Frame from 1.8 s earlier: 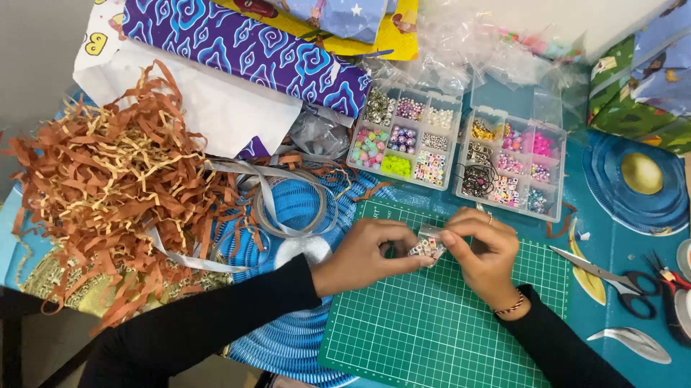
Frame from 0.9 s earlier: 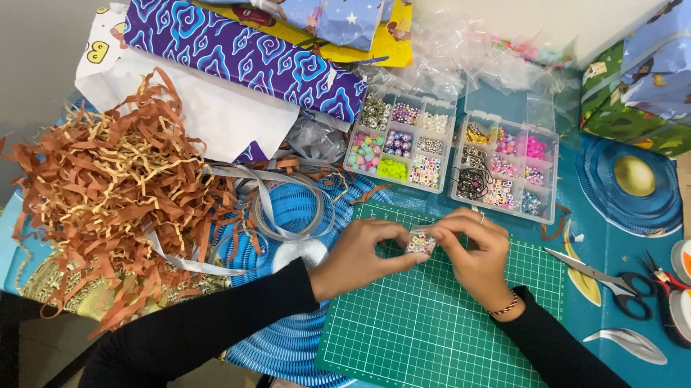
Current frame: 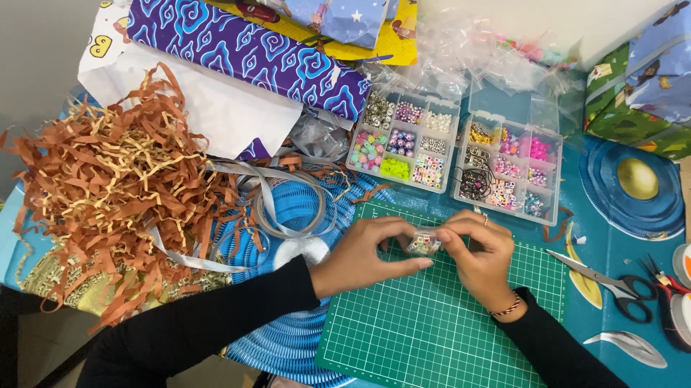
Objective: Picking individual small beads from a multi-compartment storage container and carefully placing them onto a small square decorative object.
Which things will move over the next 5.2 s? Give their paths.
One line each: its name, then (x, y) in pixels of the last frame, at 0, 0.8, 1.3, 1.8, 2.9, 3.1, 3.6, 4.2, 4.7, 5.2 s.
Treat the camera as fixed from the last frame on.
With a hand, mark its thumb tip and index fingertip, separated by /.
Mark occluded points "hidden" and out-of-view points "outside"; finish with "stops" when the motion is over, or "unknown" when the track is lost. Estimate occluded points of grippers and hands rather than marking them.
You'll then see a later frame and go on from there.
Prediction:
small clear zip bag of beads: (423, 244) (419, 228) (415, 235) (418, 237) (431, 229) (436, 220) (431, 222) (421, 234) stops
left hand: (426, 266)/(421, 247) (426, 253)/(425, 216) (410, 231)/(399, 240) (412, 232)/(406, 235) (416, 238)/(415, 213) (412, 234)/(414, 221) (417, 242)/(420, 227) (422, 246)/(416, 237) (418, 247)/(412, 245) (417, 240)/(414, 245)
right hand: (439, 227)/(436, 237) (430, 228)/(431, 227) (429, 234)/(423, 235) (413, 244)/(419, 240) (423, 233)/(432, 226) (432, 233)/(435, 215) (427, 230)/(426, 218) (438, 228)/(426, 221) (434, 233)/(422, 226) (426, 232)/(427, 224)

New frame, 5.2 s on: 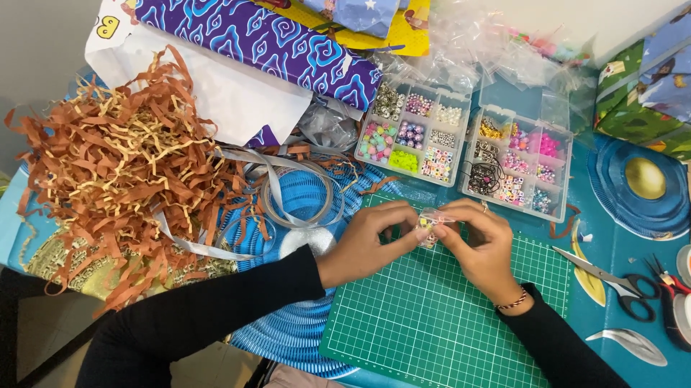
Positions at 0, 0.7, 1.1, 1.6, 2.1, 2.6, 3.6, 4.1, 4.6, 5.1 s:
small clear zip bag of beads: (429, 228) (431, 230) (423, 230) (431, 245) (425, 243) (426, 231) (428, 234) (427, 226) (423, 230) (423, 238)
left hand: (425, 232)/(421, 237) (428, 236)/(431, 220) (422, 233)/(421, 232) (425, 234)/(430, 234) (425, 232)/(413, 238) (422, 223)/(415, 227) (422, 230)/(420, 227) (419, 222)/(419, 219) (417, 229)/(415, 227) (419, 226)/(418, 230)
right hand: (433, 225)/(435, 217) (443, 219)/(440, 223) (436, 222)/(435, 220) (438, 227)/(441, 230) (435, 231)/(435, 232) (425, 242)/(431, 231) (421, 247)/(432, 242) (443, 223)/(435, 231) (434, 220)/(428, 226) (432, 224)/(433, 235)

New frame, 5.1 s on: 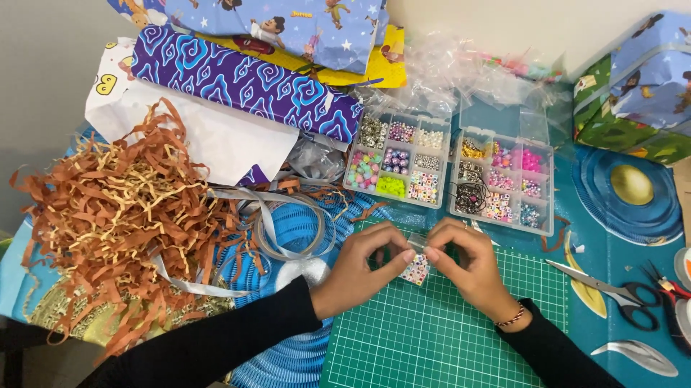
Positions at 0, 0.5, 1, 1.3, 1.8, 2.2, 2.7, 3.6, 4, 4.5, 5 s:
small clear zip bag of beads: (416, 263) (414, 258) (402, 254) (406, 252) (403, 256) (405, 255) (420, 258) (418, 255) (418, 256) (414, 256) (413, 265)
left hand: (410, 252)/(410, 256) (409, 248)/(409, 251) (406, 264)/(403, 263) (415, 259)/(415, 256) (405, 260)/(412, 256) (414, 267)/(418, 257) (415, 254)/(409, 263) (410, 250)/(409, 252) (411, 251)/(413, 253) (409, 248)/(408, 247) (413, 252)/(412, 250)
right hand: (424, 249)/(427, 259) (423, 247)/(423, 253) (419, 258)/(419, 260) (423, 254)/(419, 255) (419, 255)/(422, 258) (423, 259)/(421, 258) (431, 247)/(420, 249) (435, 253)/(413, 249) (422, 259)/(421, 259) (424, 258)/(424, 261) (418, 266)/(421, 268)

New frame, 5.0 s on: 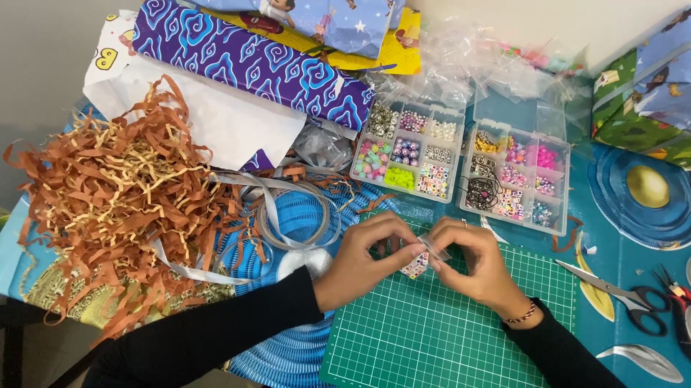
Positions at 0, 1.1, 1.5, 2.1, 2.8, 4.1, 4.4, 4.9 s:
small clear zip bag of beads: (419, 260) (420, 255) (417, 242) (427, 248) (437, 266) (430, 276) (432, 275) (429, 268)
left hand: (420, 246)/(418, 244) (421, 247)/(420, 248) (411, 232)/(411, 234) (417, 237)/(422, 236) (432, 284)/(441, 249) (430, 296)/(438, 264) (434, 297)/(440, 263) (433, 288)/(438, 254)
right hand: (424, 261)/(427, 262) (425, 253)/(425, 258) (430, 246)/(423, 249) (446, 237)/(441, 239) (453, 247)/(437, 250) (433, 178)/(433, 175) (432, 180)/(427, 179) (434, 177)/(433, 175)

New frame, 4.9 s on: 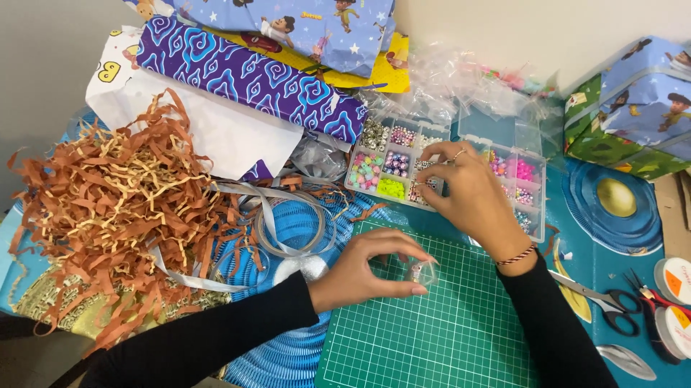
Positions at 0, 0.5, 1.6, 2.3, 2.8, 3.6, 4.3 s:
left hand: (426, 292)/(430, 260) (422, 289)/(427, 255) (422, 286)/(427, 255) (422, 284)/(417, 273) (422, 276)/(418, 273) (422, 281)/(422, 268) (422, 286)/(426, 260)
right hand: (424, 188)/(423, 186) (430, 272)/(421, 264) (432, 271)/(424, 263) (439, 268)/(438, 269) (439, 272)/(436, 269) (432, 270)/(426, 261) (432, 267)/(417, 257)

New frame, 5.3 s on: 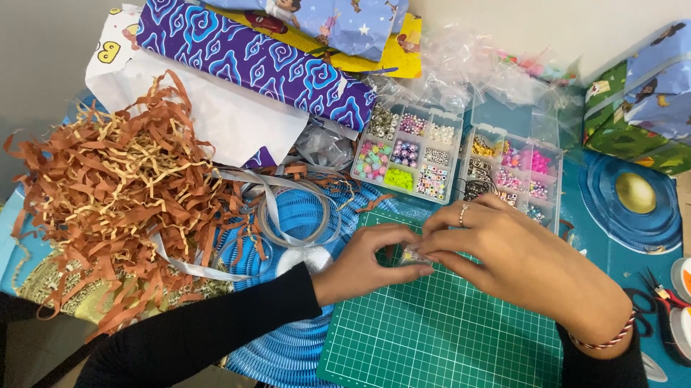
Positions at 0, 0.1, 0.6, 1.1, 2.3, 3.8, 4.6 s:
small clear zip bag of beads: (415, 255) (410, 256) (405, 256) (414, 253) (419, 256) (429, 279) (430, 287)
left hand: (429, 272)/(431, 253) (425, 267)/(425, 259) (422, 266)/(426, 257) (423, 266)/(432, 253) (429, 285)/(437, 250) (427, 283)/(441, 268) (424, 307)/(439, 276)
right hand: (434, 263)/(424, 256) (431, 264)/(418, 259) (430, 265)/(421, 255) (435, 257)/(430, 256) (455, 261)/(436, 255) (446, 268)/(440, 272) (450, 303)/(427, 290)

